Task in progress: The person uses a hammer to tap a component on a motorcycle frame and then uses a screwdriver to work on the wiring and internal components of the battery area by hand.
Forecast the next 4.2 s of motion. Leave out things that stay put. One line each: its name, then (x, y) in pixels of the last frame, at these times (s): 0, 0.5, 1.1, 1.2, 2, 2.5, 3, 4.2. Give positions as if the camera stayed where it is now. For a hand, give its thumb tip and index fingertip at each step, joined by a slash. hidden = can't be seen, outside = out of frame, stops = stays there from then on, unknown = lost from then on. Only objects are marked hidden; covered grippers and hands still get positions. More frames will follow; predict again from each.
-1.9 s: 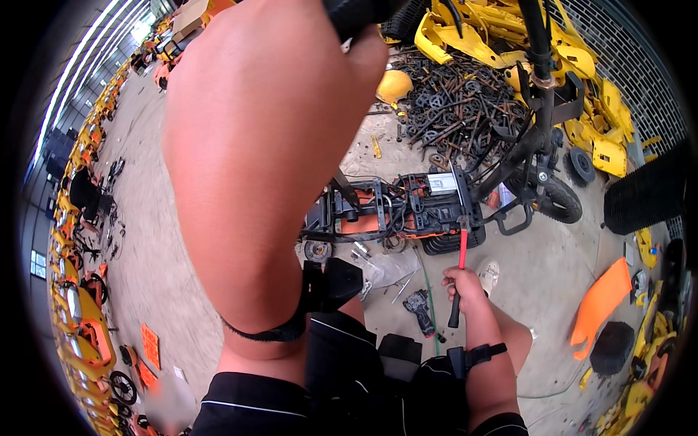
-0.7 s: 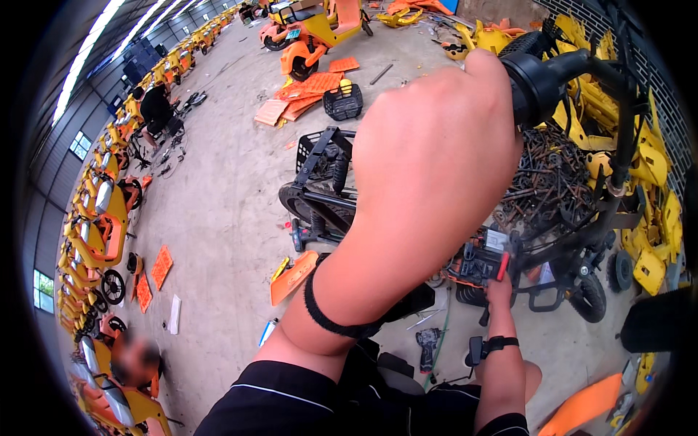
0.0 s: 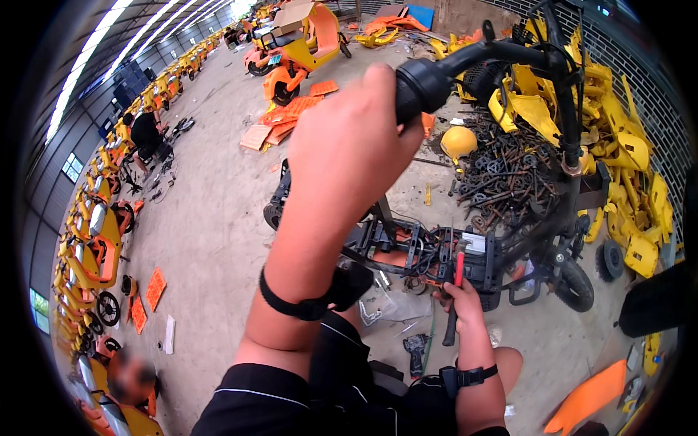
red and black handled hammer: (457, 286) (457, 282) (458, 284) (459, 281) (453, 283) (457, 279) (447, 278) (435, 284)
black-handled screwdriver: (447, 265) (445, 259) (436, 280) (420, 261) (401, 243) (411, 250) (385, 275) (390, 270)
left hand: (403, 117)/(380, 93) (427, 274)/(435, 244) (433, 280)/(449, 262) (427, 266)/(432, 254) (410, 242)/(413, 237) (422, 246)/(421, 239) (405, 269)/(399, 262) (402, 267)/(398, 262)
right hand: (447, 284)/(447, 279) (450, 275)/(446, 274) (455, 273)/(445, 283) (459, 271)/(448, 279) (450, 277)/(448, 278) (454, 269)/(453, 275) (440, 272)/(441, 277) (429, 283)/(430, 286)

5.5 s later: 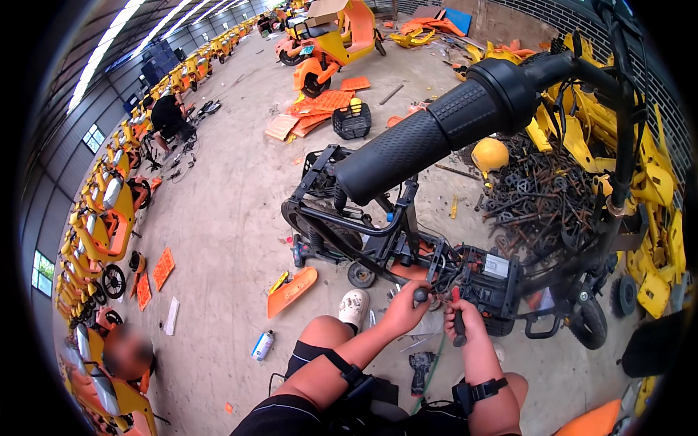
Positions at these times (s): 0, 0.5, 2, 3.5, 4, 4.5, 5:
red and black handled hammer: (457, 307) (454, 311) (454, 310) (468, 291) (468, 297) (460, 299) (471, 295)
black-handled screwdriver: (422, 293) (424, 294) (423, 292) (445, 289) (452, 299) (446, 300) (454, 294)
left hand: (430, 297)/(428, 286) (430, 296)/(428, 286) (431, 293)/(428, 283) (441, 299)/(446, 281) (446, 307)/(454, 293) (441, 306)/(452, 286) (354, 264)/(356, 243)
right hand: (453, 305)/(450, 308) (450, 308)/(450, 310) (450, 308)/(449, 311) (459, 296)/(465, 274) (458, 305)/(467, 282) (451, 303)/(461, 282) (467, 295)/(471, 278)

